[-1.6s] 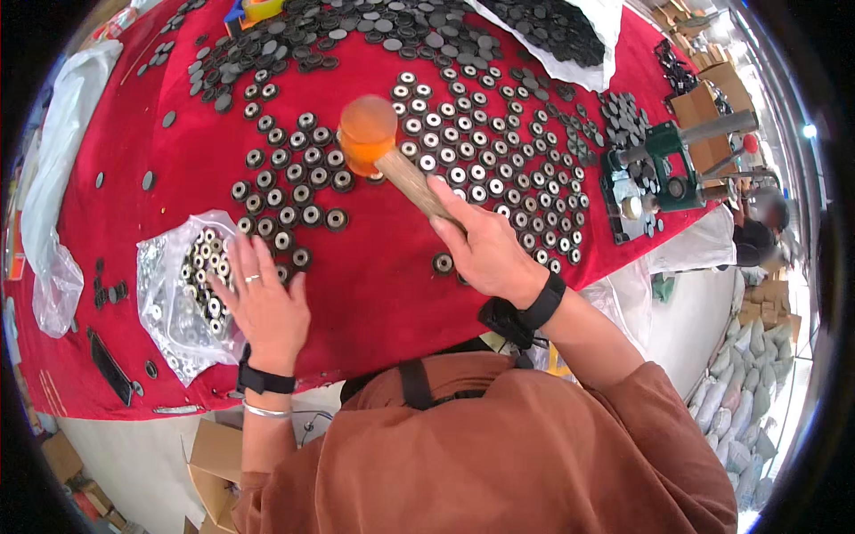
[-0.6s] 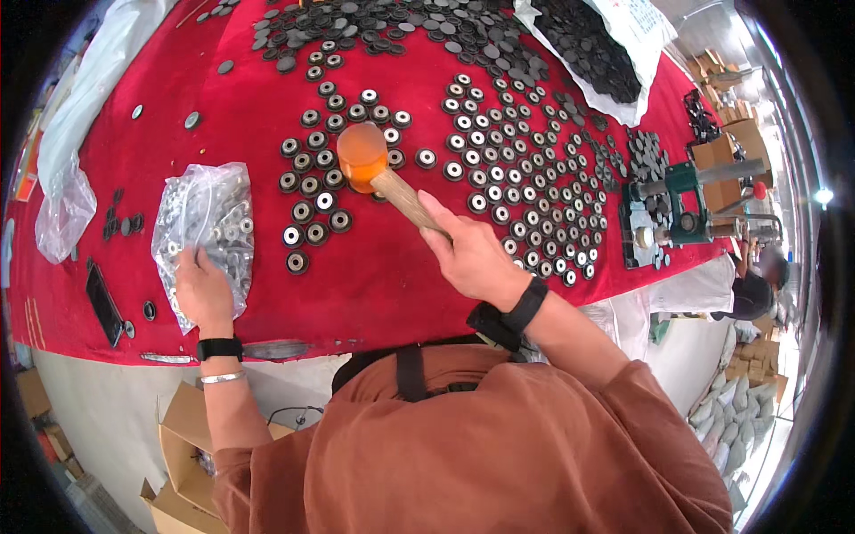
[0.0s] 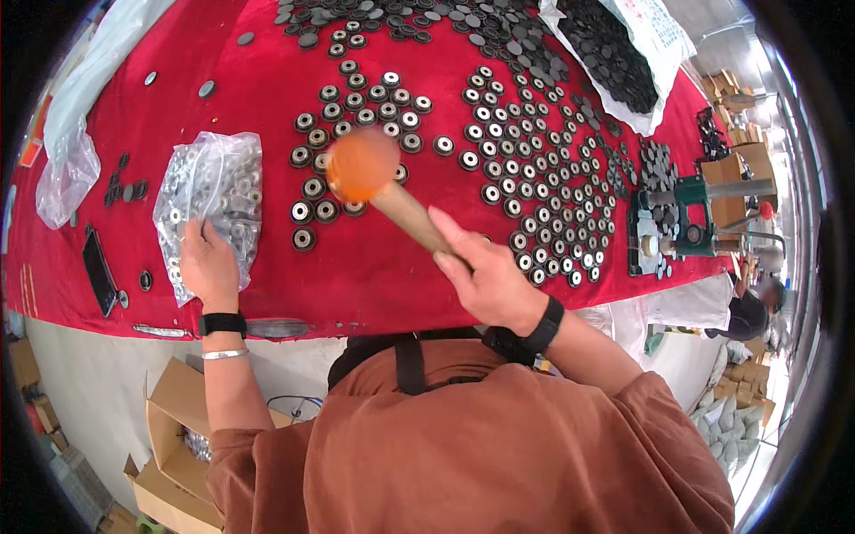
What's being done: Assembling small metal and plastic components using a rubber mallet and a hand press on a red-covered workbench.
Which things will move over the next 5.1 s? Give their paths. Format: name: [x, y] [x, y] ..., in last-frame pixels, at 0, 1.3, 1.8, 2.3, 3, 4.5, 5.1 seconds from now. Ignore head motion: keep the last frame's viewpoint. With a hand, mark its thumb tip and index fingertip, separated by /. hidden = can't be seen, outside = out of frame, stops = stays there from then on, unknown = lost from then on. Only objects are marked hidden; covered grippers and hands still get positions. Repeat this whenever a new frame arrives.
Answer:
orange rubber mallet with wooden handle: [390, 198] [317, 211] [376, 165] [473, 162] [483, 166] [449, 110] [414, 114]
batch of black caps with metal washers: [350, 140] [350, 140] [350, 140] [350, 140] [366, 132] [357, 108] [357, 108]
left hand: [207, 224]/[200, 221] [214, 223]/[209, 220] [273, 254]/[253, 231] [375, 223]/[340, 180] [398, 206]/[382, 169] [440, 212]/[427, 173] [429, 216]/[421, 186]
right hand: [441, 256]/[432, 207] [375, 256]/[359, 207] [430, 223]/[423, 171] [508, 233]/[510, 188] [519, 234]/[519, 196] [475, 177]/[477, 134] [456, 185]/[456, 134]

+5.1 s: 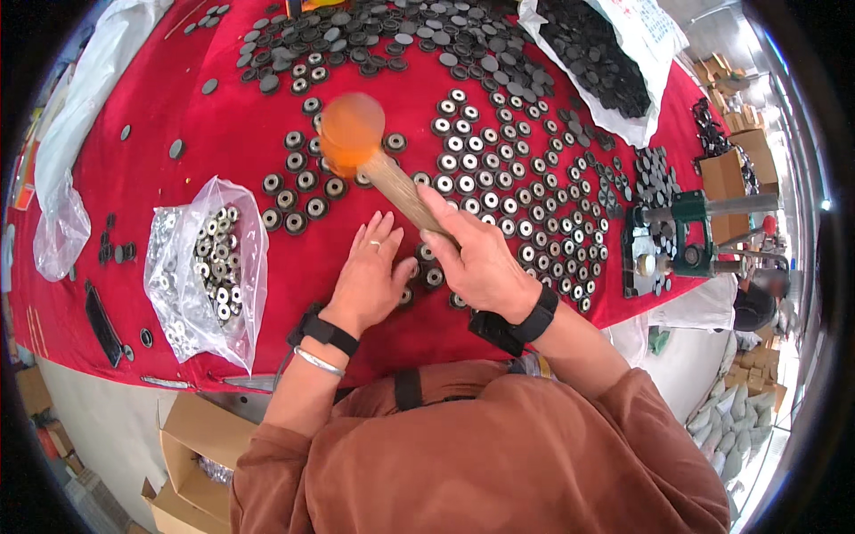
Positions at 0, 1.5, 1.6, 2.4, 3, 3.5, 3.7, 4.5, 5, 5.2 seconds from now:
orange rubber mallet with wooden handle: [378, 168] [303, 191] [310, 204] [349, 162] [390, 142] [406, 100] [397, 120] [345, 76] [340, 133] [318, 109]
left hand: [407, 264]/[398, 232] [221, 254]/[216, 239] [221, 254]/[216, 239] [224, 257]/[217, 241] [225, 258]/[218, 244] [227, 258]/[221, 244] [229, 258]/[221, 244] [236, 258]/[228, 244] [246, 257]/[240, 243] [245, 256]/[239, 242]
right hand: [427, 241]/[423, 187] [357, 255]/[345, 202] [358, 253]/[346, 202] [383, 207]/[381, 161] [432, 207]/[434, 162] [438, 175]/[441, 130] [427, 173]/[428, 132] [385, 147]/[388, 102] [374, 175]/[373, 137] [362, 168]/[359, 127]

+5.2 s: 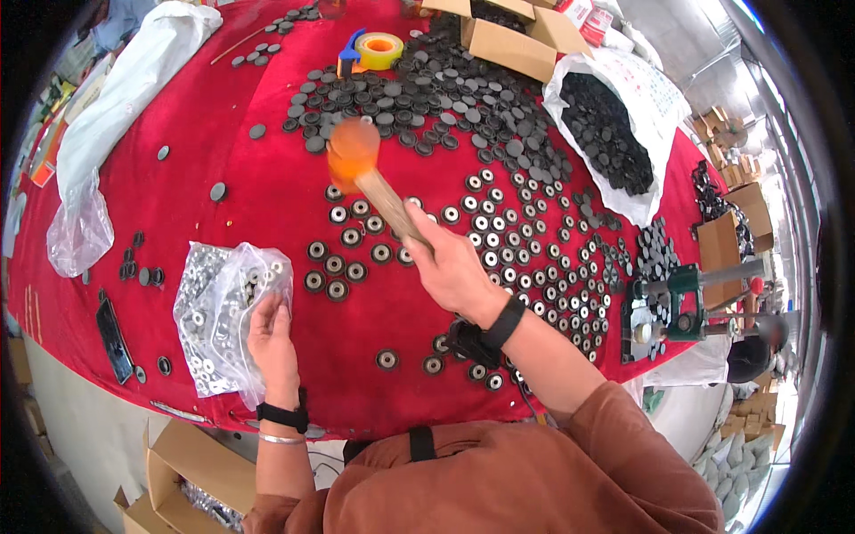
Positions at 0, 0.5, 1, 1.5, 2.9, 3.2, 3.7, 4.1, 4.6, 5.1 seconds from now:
orange rubber mallet with wooden handle: [373, 184] [360, 216] [339, 242] [356, 238] [571, 236] [560, 249] [558, 244] [548, 242] [539, 252] [503, 233]
batch of black caps with metal washers: [353, 236] [353, 236] [353, 236] [353, 236] [376, 234] [377, 225] [390, 236] [405, 280] stops
left hand: [280, 307]/[273, 292] [280, 306]/[273, 290] [281, 306]/[273, 289] [278, 306]/[272, 288] [392, 299]/[382, 264] [386, 250]/[370, 213] [395, 232]/[390, 197] [376, 170]/[365, 141] [371, 157]/[368, 131] [382, 236]/[388, 208]
right hand: [408, 246]/[407, 206] [394, 258]/[393, 218] [380, 288]/[372, 248] [401, 298]/[395, 249] [584, 316]/[593, 274] [578, 317]/[584, 275] [575, 309]/[580, 272] [569, 303]/[573, 267] [558, 309]/[562, 279] [526, 301]/[530, 265]

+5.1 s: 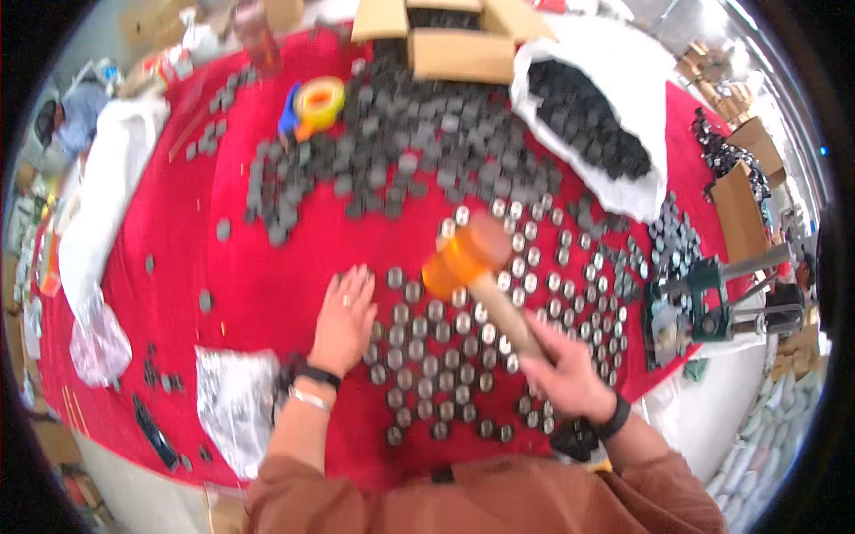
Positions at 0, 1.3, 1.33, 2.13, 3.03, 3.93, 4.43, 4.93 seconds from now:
orange rubber mallet with wooden handle: [486, 290] [349, 270] [349, 265] [377, 305] [716, 279] outside [365, 64] [371, 20]
left hand: [370, 308]/[368, 278] [330, 320]/[302, 298] [330, 321]/[302, 298] [321, 323]/[295, 300] [375, 295]/[364, 269] [345, 263]/[338, 259] [389, 268]/[376, 260] [393, 276]/[378, 270]
right hand: [520, 361]/[522, 317] [389, 307]/[382, 263] [389, 307]/[383, 265] [432, 353]/[421, 310] [678, 405]/[679, 336] outside [385, 86]/[389, 81] [380, 40]/[384, 38]

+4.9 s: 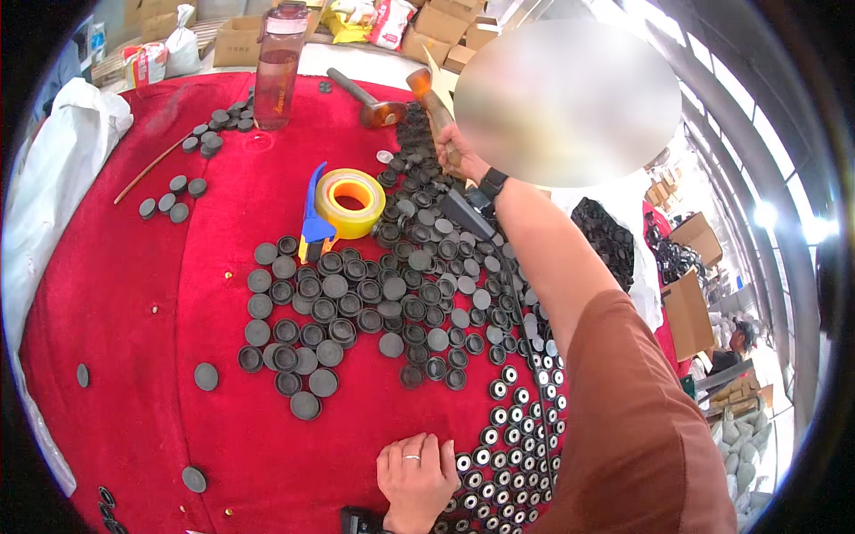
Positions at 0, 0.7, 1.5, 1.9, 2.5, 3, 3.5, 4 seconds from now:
orange rubber mallet with wooden handle: [434, 107] [423, 122] [388, 119] [388, 111] [419, 109] [423, 100] [421, 102] [433, 128]
amber mallet with dark handle: [369, 103] [369, 103] [344, 106] [313, 114] stops
pile of black plastic caps: [421, 274] [397, 286] [396, 285] [396, 285] [399, 272] [396, 270] [403, 283] [419, 261]
left hand: [448, 444]/[432, 439] [449, 447]/[434, 442] [450, 449]/[436, 442] [449, 452]/[437, 443] [453, 457]/[439, 447] [452, 458]/[439, 448] [449, 466]/[439, 454] [453, 456]/[439, 449]
right hand: [437, 137]/[441, 135] [416, 142]/[426, 141] [385, 158]/[385, 161] [398, 142]/[404, 126] [421, 127]/[424, 125] [429, 112]/[432, 115] [427, 122]/[429, 126] [459, 165]/[460, 164]

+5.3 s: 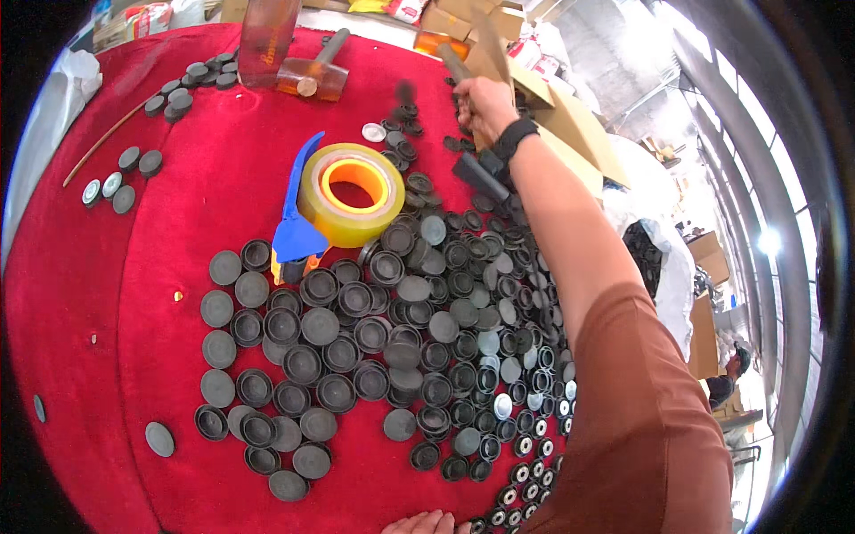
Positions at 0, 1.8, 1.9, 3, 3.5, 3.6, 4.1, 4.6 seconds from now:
orange rubber mallet with wooden handle: [452, 60] [421, 84] [421, 88] [469, 126] [522, 331] [516, 337] [506, 340] [384, 344]
pile of black plastic caps: [427, 300] [416, 306] [417, 308] [415, 353] [425, 358] [416, 360] stops
left hand: [464, 523]/[451, 515] [466, 518]/[451, 512] [465, 518]/[451, 512] [449, 512]/[441, 519] [457, 511]/[448, 516] [457, 510]/[450, 516] [462, 508]/[453, 515] [464, 507]/[454, 515]
right hand: [453, 88]/[457, 95] [438, 112]/[439, 123] [445, 122]/[445, 133] [511, 178]/[505, 173] [573, 442]/[581, 405] [563, 459]/[567, 435] [561, 478]/[559, 461] [521, 500]/[516, 491]

